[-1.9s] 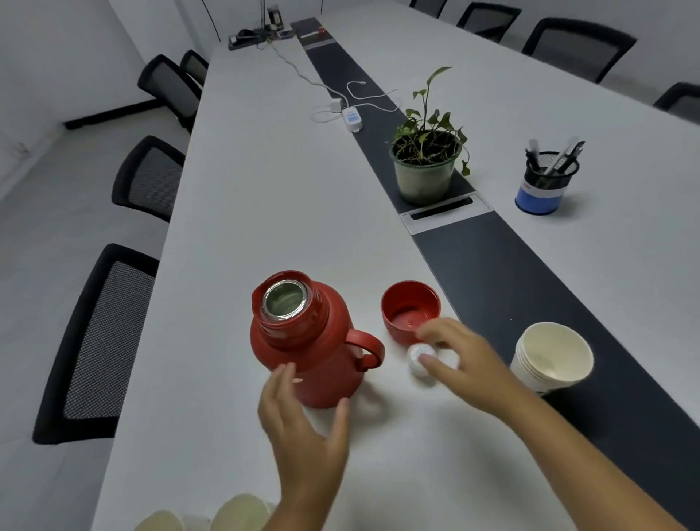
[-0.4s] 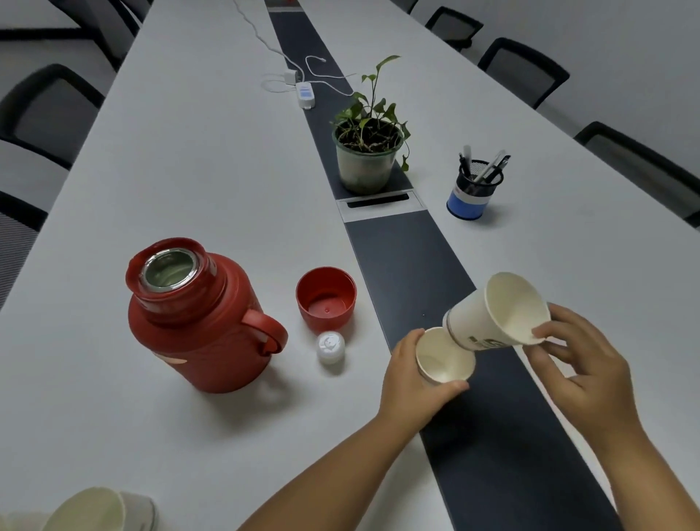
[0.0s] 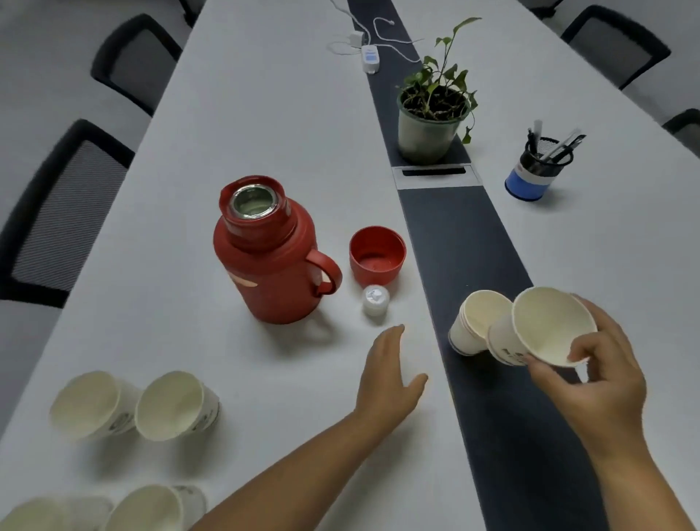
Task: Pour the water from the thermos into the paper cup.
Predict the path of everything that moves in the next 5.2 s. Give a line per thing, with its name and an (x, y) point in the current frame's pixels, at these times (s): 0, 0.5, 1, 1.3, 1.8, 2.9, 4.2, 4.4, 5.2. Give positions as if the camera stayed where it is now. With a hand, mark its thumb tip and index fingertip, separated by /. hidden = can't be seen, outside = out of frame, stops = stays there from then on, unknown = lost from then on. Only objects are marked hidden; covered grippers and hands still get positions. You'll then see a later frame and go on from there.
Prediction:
red thermos: (270, 255) (270, 255) (270, 255) (270, 255) (270, 255) (268, 255) outside outside (349, 517)
white paper cup: (541, 327) (277, 399) (242, 397) (245, 396) (259, 396) stops
left hand: (426, 367)/(398, 316) outside outside outside outside (257, 298)/(243, 228) (326, 524)/(295, 476) (315, 514)/(304, 470) (304, 491)/(299, 471)
right hand: (506, 358)/(561, 354) (264, 437)/(286, 360) (262, 428)/(269, 371) (234, 445)/(267, 345) (243, 436)/(271, 346) (309, 278)/(318, 281) (356, 499)/outside (340, 485)/(345, 503) (314, 444)/(330, 441)

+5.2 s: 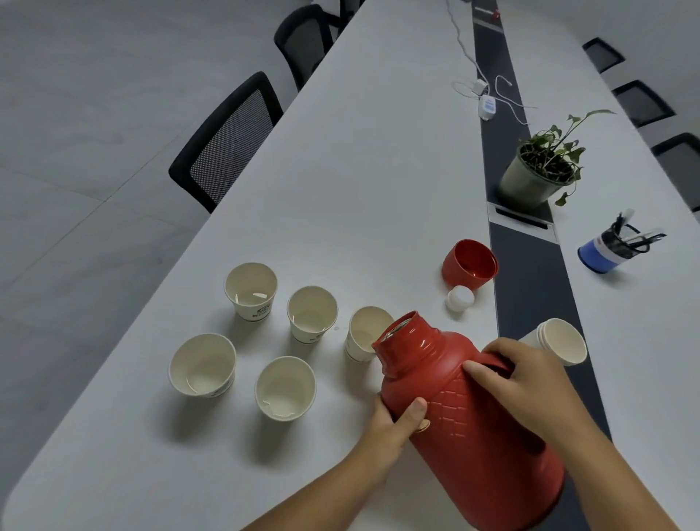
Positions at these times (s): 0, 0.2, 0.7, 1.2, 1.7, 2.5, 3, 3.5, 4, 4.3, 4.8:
red thermos: (468, 422) (467, 419) (468, 414) (469, 416) (469, 414) (472, 414) (461, 393) (489, 309) (410, 232) (394, 226) (390, 231)
left hand: (422, 400)/(415, 387) (423, 398)/(417, 385) (425, 394)/(421, 379) (428, 386)/(421, 383) (423, 394)/(421, 386) (434, 386)/(423, 382) (459, 413)/(418, 361) (489, 343)/(469, 266) (417, 250)/(414, 189) (399, 250)/(393, 193) (470, 328)/(465, 302)
right hand: (461, 362)/(472, 365) (460, 357)/(470, 358) (457, 347)/(467, 349) (455, 347)/(468, 352) (455, 347)/(465, 349) (454, 345)/(466, 350) (486, 372)/(501, 377) (518, 342)/(543, 341) (430, 257)/(450, 251) (413, 251)/(431, 246) (545, 352)/(554, 340)

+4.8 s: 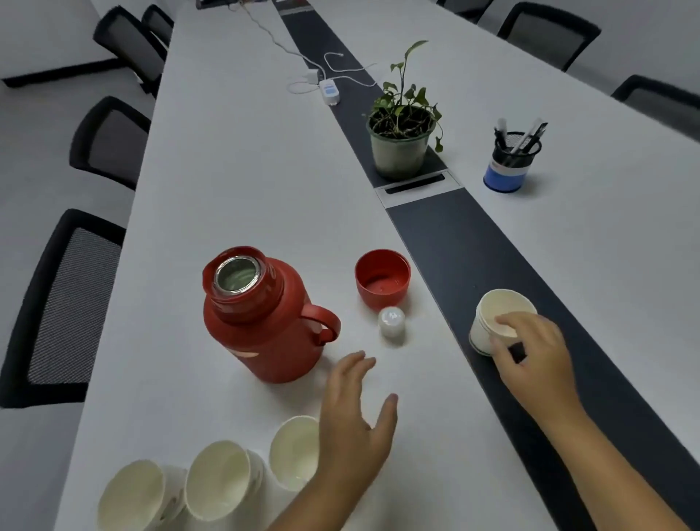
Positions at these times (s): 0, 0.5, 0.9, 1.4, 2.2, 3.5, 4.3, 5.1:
red thermos: (262, 317) (262, 317) (262, 317) (262, 317) (262, 317) (262, 317) (262, 317) (315, 352)
white paper cup: hidden hidden hidden hidden (604, 411) (336, 527) (331, 527) (331, 527)
stack of white paper cups: (500, 322) (507, 326) (508, 386) (530, 410) (484, 322) (474, 324) stops
left hand: (392, 393)/(375, 358) (537, 350)/(508, 305) (540, 383)/(502, 348) (567, 404)/(530, 366) (518, 346)/(475, 305) outside (256, 385)/(204, 359) (325, 425)/(255, 333)
right hand: (493, 346)/(494, 327) (530, 361)/(524, 349) (535, 375)/(533, 378) (567, 405)/(561, 403) (581, 439)/(646, 436) outside/(332, 501) (318, 341)/(318, 317) (383, 364)/(402, 371)

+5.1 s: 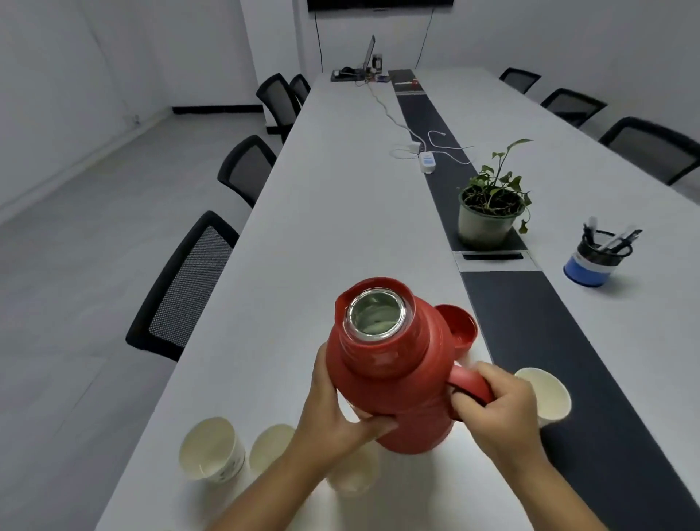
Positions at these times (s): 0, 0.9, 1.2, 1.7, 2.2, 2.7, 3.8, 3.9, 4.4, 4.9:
red thermos: (396, 367) outside outside outside outside outside outside outside outside outside
left hand: (399, 425)/(354, 336) outside outside outside outside outside outside outside outside outside
right hand: (453, 395)/(468, 407) outside outside outside outside outside outside outside outside outside

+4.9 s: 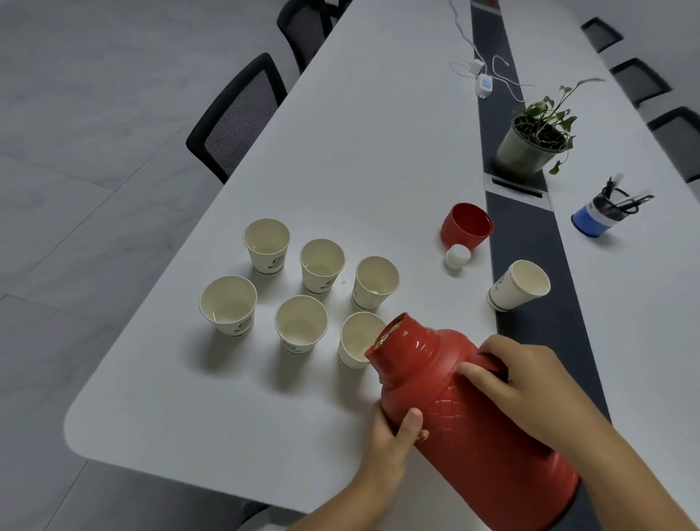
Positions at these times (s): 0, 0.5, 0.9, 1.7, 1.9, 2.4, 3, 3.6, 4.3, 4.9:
red thermos: (474, 425) (470, 382) (495, 258) (404, 190) stops
white paper cup: hidden hidden hidden hidden hidden hidden hidden (608, 323) (589, 346) (531, 329)
stack of white paper cups: (518, 286) (518, 286) (518, 286) (518, 286) (518, 286) (518, 286) (523, 296) (506, 313) (535, 292) (538, 289)
left hand: (428, 417)/(416, 393) (464, 420)/(421, 334) (507, 284)/(481, 221) (416, 207)/(396, 165) (416, 210)/(397, 167) (474, 280)/(463, 254) (520, 318)/(514, 286) (498, 333)/(492, 307) (524, 315)/(527, 286) (455, 343)/(453, 321)
right hand: (454, 357)/(473, 365) (512, 404)/(533, 403) (535, 285)/(551, 280) (431, 206)/(435, 207) (430, 208)/(434, 202) (530, 306)/(535, 290) (555, 305)/(554, 304) (618, 344)/(622, 343) (544, 361)/(600, 337) (498, 349)/(534, 314)

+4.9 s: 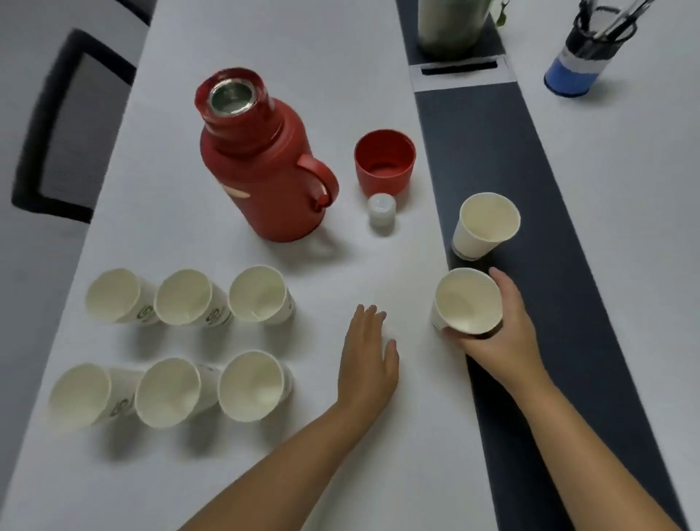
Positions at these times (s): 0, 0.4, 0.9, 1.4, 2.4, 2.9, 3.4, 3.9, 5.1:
red thermos: (262, 162) (262, 162) (262, 162) (262, 162) (229, 123) (389, 359) (433, 438) (433, 428) (432, 400)
white paper cup: (466, 302) (344, 302) (333, 304) (327, 298) stops
left hand: (388, 336)/(383, 306) (322, 473)/(316, 446) (324, 482)/(309, 451) (217, 277)/(199, 247) (212, 176)/(178, 73) (348, 381)/(330, 276) (388, 419)/(390, 357) (384, 412)/(395, 360) (377, 377)/(396, 352)
right hand: (437, 332)/(479, 267) (334, 327)/(355, 261) (329, 331)/(350, 259) (342, 245)/(337, 214) (294, 129)/(286, 133) (426, 293)/(441, 308) (435, 362)/(446, 368) (422, 349)/(433, 348) (396, 316)/(411, 315)

